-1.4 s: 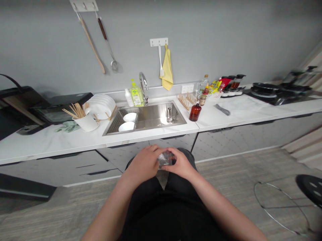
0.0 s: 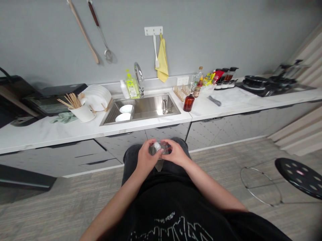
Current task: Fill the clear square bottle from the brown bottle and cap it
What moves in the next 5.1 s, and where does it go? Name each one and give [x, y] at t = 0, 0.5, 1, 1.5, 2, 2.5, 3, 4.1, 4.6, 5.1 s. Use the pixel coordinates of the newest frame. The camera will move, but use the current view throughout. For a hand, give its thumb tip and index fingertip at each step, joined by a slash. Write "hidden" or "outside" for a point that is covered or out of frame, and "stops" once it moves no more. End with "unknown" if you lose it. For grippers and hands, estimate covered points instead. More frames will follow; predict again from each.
clear square bottle: [163, 149] [160, 149] [160, 146] [161, 147] [160, 146] [160, 147] [161, 147] [139, 134] [88, 124] [88, 121]
white pump cap: [157, 146] [156, 145] [157, 143] [156, 142] [157, 143] [157, 143] [157, 143] [131, 133] [79, 129] [80, 119]
left hand: [159, 149]/[156, 141] [157, 149]/[153, 140] [160, 149]/[153, 135] [158, 146]/[153, 137] [155, 146]/[152, 139] [158, 147]/[153, 140] [159, 146]/[155, 140] [138, 139]/[130, 130] [93, 126]/[79, 128] unknown
right hand: [159, 156]/[160, 142] [157, 157]/[158, 143] [156, 155]/[158, 141] [156, 155]/[159, 141] [156, 155]/[159, 142] [157, 155]/[159, 142] [156, 155]/[159, 142] [151, 136]/[153, 124] [167, 124]/[168, 117] [173, 115]/[174, 115]

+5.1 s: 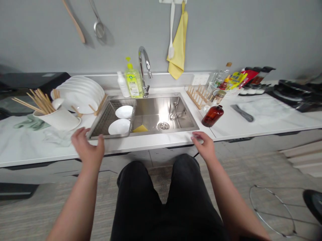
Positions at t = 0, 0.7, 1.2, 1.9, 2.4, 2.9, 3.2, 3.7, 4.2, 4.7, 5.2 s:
clear square bottle: hidden hidden hidden [215, 110] [216, 108] [215, 107] [215, 106] [218, 105] [239, 138] [193, 183] [175, 213]
white pump cap: hidden hidden hidden hidden [215, 103] hidden hidden hidden [250, 136] [196, 171] [175, 199]
brown bottle: [212, 116] [212, 116] [205, 113] stops
right hand: [192, 137]/[192, 134] [204, 123]/[215, 116] [203, 122]/[210, 113] [210, 111]/[217, 108] [207, 109]/[216, 104] [208, 108]/[216, 102] [207, 108]/[213, 103] [210, 107]/[220, 105] [234, 140]/[249, 132] [196, 201]/[193, 164] [171, 225]/[170, 186]

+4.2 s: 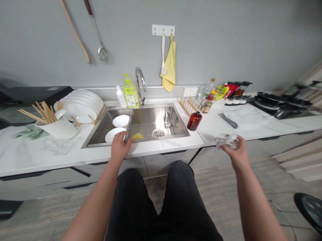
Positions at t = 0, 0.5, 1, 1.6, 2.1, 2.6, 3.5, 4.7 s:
clear square bottle: [223, 141] [180, 181] [163, 206] [167, 194] [174, 190] [170, 196] [167, 198] [166, 196]
white pump cap: [232, 139] [182, 170] [163, 194] [164, 187] [170, 186] [167, 190] [165, 196] [155, 186]
left hand: [132, 138]/[131, 134] [170, 184]/[172, 166] [167, 207]/[165, 196] [170, 202]/[158, 168] [167, 202]/[159, 170] [164, 204]/[154, 175] [166, 208]/[160, 178] [156, 192]/[155, 180]
right hand: [219, 143]/[231, 135] [182, 196]/[180, 164] [160, 219]/[159, 183] [160, 210]/[164, 181] [164, 207]/[170, 177] [162, 214]/[166, 182] [161, 216]/[164, 183] [163, 212]/[162, 185]

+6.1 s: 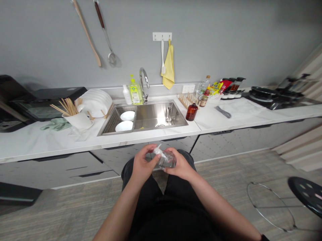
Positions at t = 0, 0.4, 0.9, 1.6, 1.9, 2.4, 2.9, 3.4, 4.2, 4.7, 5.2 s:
clear square bottle: [168, 160] [167, 156] [163, 140] [167, 135] [166, 133] [166, 134] [169, 141] [165, 151] [149, 151] [147, 151] [145, 137]
white pump cap: [157, 151] [153, 148] [124, 134] [91, 136] hidden hidden hidden hidden hidden hidden hidden
left hand: [159, 155]/[157, 148] [155, 150]/[152, 145] [125, 134]/[120, 131] [95, 134]/[94, 134] [97, 133]/[96, 133] [96, 132]/[95, 130] [158, 146]/[156, 135] [169, 161]/[164, 144] [155, 158]/[146, 145] [152, 158]/[144, 144] unknown
right hand: [165, 171]/[164, 154] [165, 165]/[165, 149] [161, 147]/[162, 135] [164, 139]/[167, 130] [163, 138]/[166, 129] [163, 139]/[166, 129] [166, 149]/[168, 135] [164, 164]/[163, 142] [187, 119]/[205, 113] [185, 116]/[200, 110] [185, 116]/[194, 111]

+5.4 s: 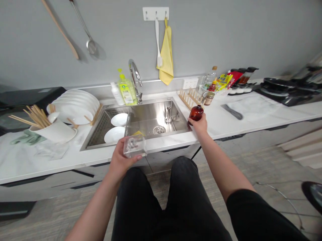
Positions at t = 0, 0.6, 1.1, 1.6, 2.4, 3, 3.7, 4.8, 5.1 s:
clear square bottle: [135, 147] [143, 108] [141, 111] [136, 103] [139, 107] stops
brown bottle: [196, 114] [196, 113] [192, 111] [155, 107] [151, 113] [152, 110] [151, 112] stops
left hand: [142, 155]/[131, 139] [147, 115]/[141, 105] [146, 117]/[140, 108] [140, 108]/[135, 99] [141, 113]/[138, 104] [140, 112]/[136, 104] [141, 112]/[136, 102] stops
right hand: [188, 119]/[197, 114] [188, 118]/[197, 114] [184, 116]/[194, 110] [153, 116]/[153, 107] [151, 121]/[148, 112] [151, 117]/[150, 108] [151, 120]/[150, 109] stops

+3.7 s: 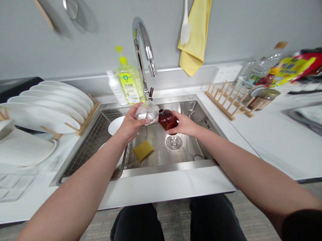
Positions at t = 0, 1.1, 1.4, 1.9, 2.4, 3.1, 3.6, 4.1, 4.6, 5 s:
right hand: [166, 134]/[164, 115] [167, 134]/[165, 118] [167, 134]/[165, 118] [168, 134]/[165, 119] [168, 134]/[165, 119] [168, 135]/[166, 120] [168, 135]/[166, 120] [168, 136]/[166, 121] stops

